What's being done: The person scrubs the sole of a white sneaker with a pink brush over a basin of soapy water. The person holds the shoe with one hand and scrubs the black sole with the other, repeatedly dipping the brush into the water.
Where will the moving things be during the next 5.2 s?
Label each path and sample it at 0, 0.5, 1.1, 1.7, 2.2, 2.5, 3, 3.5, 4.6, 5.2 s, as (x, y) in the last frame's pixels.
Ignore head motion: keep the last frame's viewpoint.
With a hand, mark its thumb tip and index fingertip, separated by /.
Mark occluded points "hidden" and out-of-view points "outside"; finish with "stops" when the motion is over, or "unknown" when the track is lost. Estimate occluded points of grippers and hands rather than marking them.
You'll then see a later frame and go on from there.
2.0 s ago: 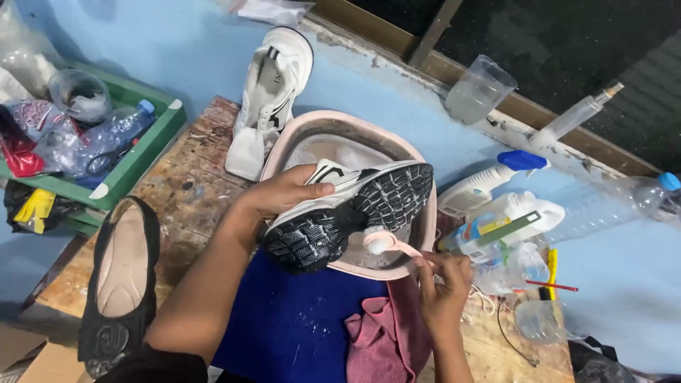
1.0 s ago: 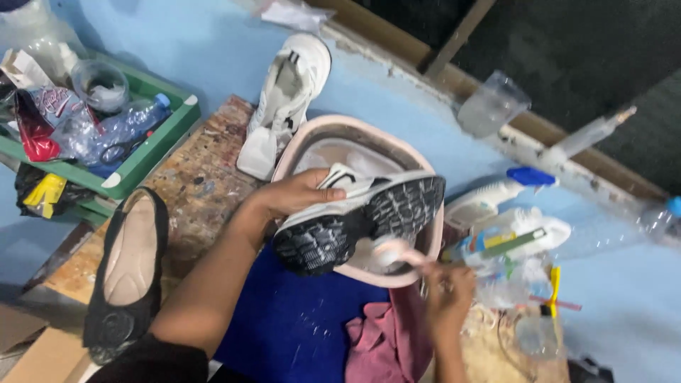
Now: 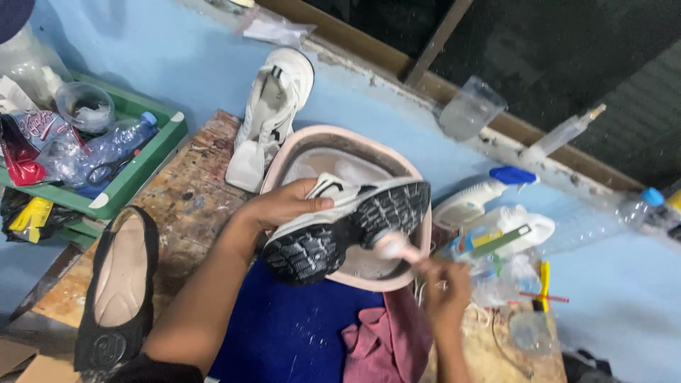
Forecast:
pink scrub brush: (405, 251) (421, 233) (440, 224) (404, 249) (428, 232) (406, 245) (381, 256) (400, 254) (405, 253) (443, 208)
left hand: (332, 205)/(344, 196) (332, 205)/(343, 198) (333, 204)/(343, 196) (333, 205)/(342, 198) (333, 203)/(342, 194) (332, 206)/(341, 201) (332, 205)/(343, 200) (333, 207)/(342, 188) (329, 201)/(339, 193) (318, 202)/(327, 190)
right hand: (436, 266)/(434, 281) (442, 254)/(442, 259) (455, 247)/(453, 254) (432, 268)/(429, 277) (446, 252)/(448, 264) (431, 263)/(426, 266) (404, 269)/(407, 265) (425, 270)/(424, 274) (425, 267)/(430, 267) (466, 231)/(467, 236)

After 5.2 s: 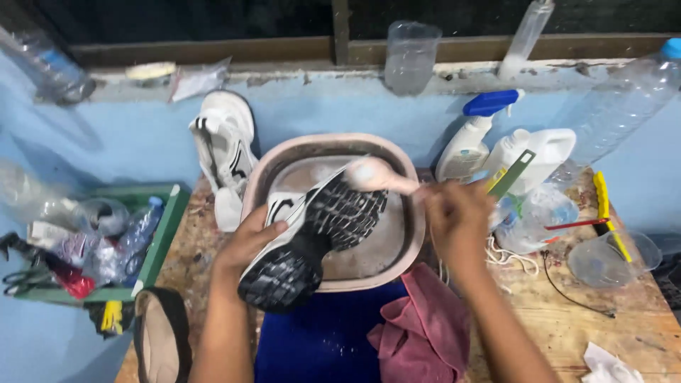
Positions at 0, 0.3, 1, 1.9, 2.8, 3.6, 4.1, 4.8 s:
white sneaker with black sole: (312, 232) (313, 228) (300, 219) (302, 221) (305, 224) (300, 221) (287, 206) (291, 218)
pink scrub brush: (388, 181) (368, 201) (311, 252) (331, 256) (611, 152) (368, 212) (318, 212) (311, 227)
left hand: (281, 219)/(290, 203) (281, 212)/(291, 202) (274, 205)/(278, 180) (278, 209)/(275, 183) (279, 206)/(271, 184) (267, 201)/(273, 198) (259, 192)/(252, 181) (270, 200)/(273, 176)
right hand: (423, 195)/(425, 200) (404, 209)/(406, 222) (341, 262)/(339, 261) (356, 271)/(365, 270) (525, 188)/(526, 186) (411, 218)/(400, 213) (345, 223)/(345, 216) (340, 237)/(338, 233)

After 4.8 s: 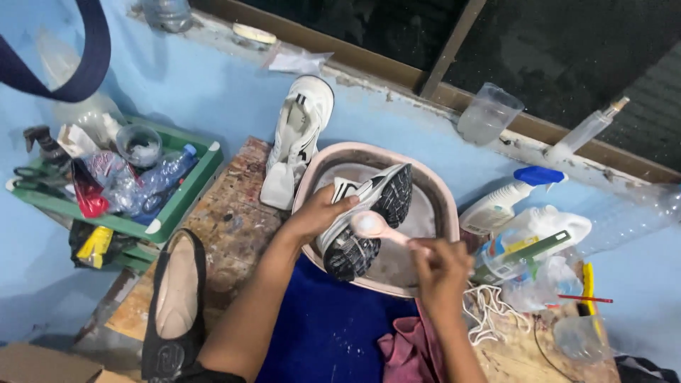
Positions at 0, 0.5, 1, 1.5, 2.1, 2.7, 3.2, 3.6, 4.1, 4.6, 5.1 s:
white sneaker with black sole: (364, 219) (365, 225) (366, 226) (370, 225) (373, 224) (367, 200) (364, 186) (372, 189) (368, 197) (372, 197) (373, 205)
pink scrub brush: (387, 232) (384, 245) (379, 256) (392, 253) (383, 263) (382, 242) (384, 247) (415, 230) (396, 241) (395, 241) (405, 213)
left hand: (359, 197)/(353, 177) (361, 203)/(360, 187) (362, 205)/(343, 185) (362, 206)/(347, 182) (363, 205)/(345, 181) (349, 183)/(352, 176) (344, 174)/(342, 162) (356, 176)/(354, 161) (346, 180)/(349, 170) (350, 180)/(353, 170) (357, 189)/(360, 176)
right hand: (413, 248)/(411, 244) (408, 259)/(411, 257) (411, 268)/(408, 267) (419, 268)/(415, 265) (409, 275)/(409, 271) (408, 255)/(417, 267) (413, 259)/(415, 257) (439, 240)/(444, 242) (426, 250)/(424, 249) (419, 253)/(424, 253) (429, 226)/(432, 224)

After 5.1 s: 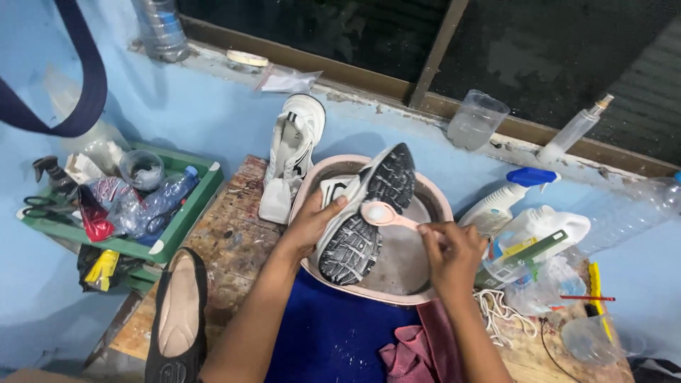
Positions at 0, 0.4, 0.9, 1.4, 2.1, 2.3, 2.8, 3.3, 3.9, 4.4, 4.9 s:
white sneaker with black sole: (364, 213) (368, 217) (371, 224) (372, 224) (364, 175) (366, 174) (365, 172) (375, 184) (374, 188) (368, 184) (378, 189)
pink scrub brush: (396, 219) (398, 228) (405, 242) (414, 224) (398, 212) (401, 218) (397, 233) (379, 238) (386, 226) (411, 222) (406, 215)
left hand: (347, 198)/(350, 185) (350, 199)/(354, 186) (351, 200)/(356, 196) (358, 203)/(362, 199) (340, 162)/(340, 162) (335, 163)/(335, 161) (348, 161)/(343, 157) (361, 170)/(357, 163) (362, 172)/(343, 160) (364, 170)/(352, 157) (362, 172)/(349, 162)
right hand: (420, 230)/(423, 228) (420, 241)/(425, 238) (429, 251)/(432, 252) (439, 230)/(445, 230) (427, 218)/(429, 215) (424, 221)/(425, 219) (422, 237)/(424, 232) (403, 238)/(404, 235) (412, 233)/(414, 230) (438, 231)/(441, 233) (427, 223)/(429, 222)

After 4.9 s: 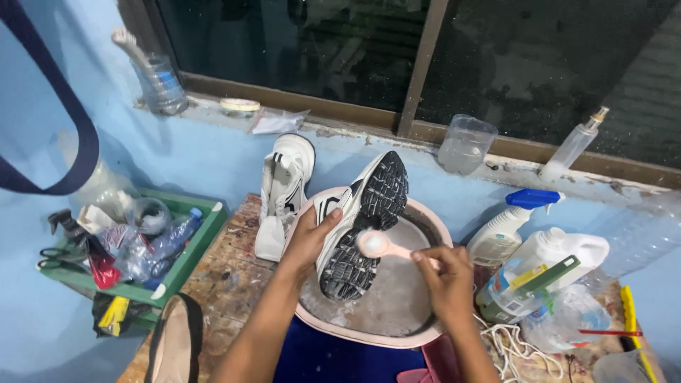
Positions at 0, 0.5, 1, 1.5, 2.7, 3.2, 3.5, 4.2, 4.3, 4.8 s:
white sneaker with black sole: (361, 223) (365, 229) (362, 228) (357, 225) (362, 250) (360, 257) (359, 258) (342, 250) (337, 248) (340, 267)
pink scrub brush: (393, 249) (380, 265) (377, 267) (385, 266) (440, 235) (411, 248) (425, 240) (429, 244) (434, 251) (440, 261)
left hand: (340, 208)/(333, 197) (345, 213)/(333, 194) (338, 210)/(316, 201) (335, 208)/(340, 201) (345, 224)/(352, 215) (344, 234)/(336, 213) (342, 235)/(350, 220) (325, 228)/(333, 209) (320, 228)/(328, 215) (326, 244)/(329, 227)
right hand: (415, 257)/(417, 256) (404, 267)/(406, 267) (409, 273)/(405, 268) (420, 270)/(416, 265) (465, 254)/(466, 256) (438, 263)/(439, 259) (446, 261)/(448, 263) (447, 265)/(449, 277) (462, 271)/(464, 279) (469, 289)/(470, 292)

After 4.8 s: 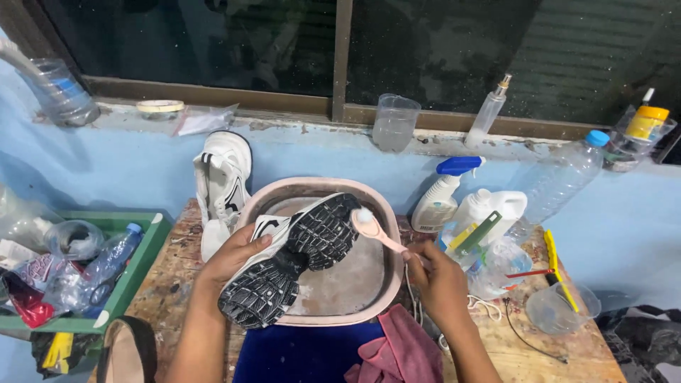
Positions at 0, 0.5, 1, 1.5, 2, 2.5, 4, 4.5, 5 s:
white sneaker with black sole: (288, 257) (285, 254) (289, 253) (292, 249) (283, 223) (264, 209) (281, 205) (275, 212) (275, 213)
pink scrub brush: (379, 234) (375, 230) (375, 225) (349, 245) (356, 259) (301, 244) (304, 246) (312, 237) (286, 240)
left hand: (269, 238)/(273, 221) (264, 239)/(270, 215) (265, 239)/(270, 216) (269, 232)/(275, 212) (257, 212)/(266, 198) (243, 204)/(247, 201) (246, 202)/(251, 198) (250, 202)/(259, 198) (251, 203)/(260, 196)
right hand: (407, 255)/(408, 258) (395, 250)/(395, 253) (400, 248)/(403, 248) (375, 254)/(374, 249) (388, 268)/(382, 258) (324, 245)/(325, 240) (329, 242)/(326, 240) (338, 237)/(338, 235) (317, 240)/(314, 237)

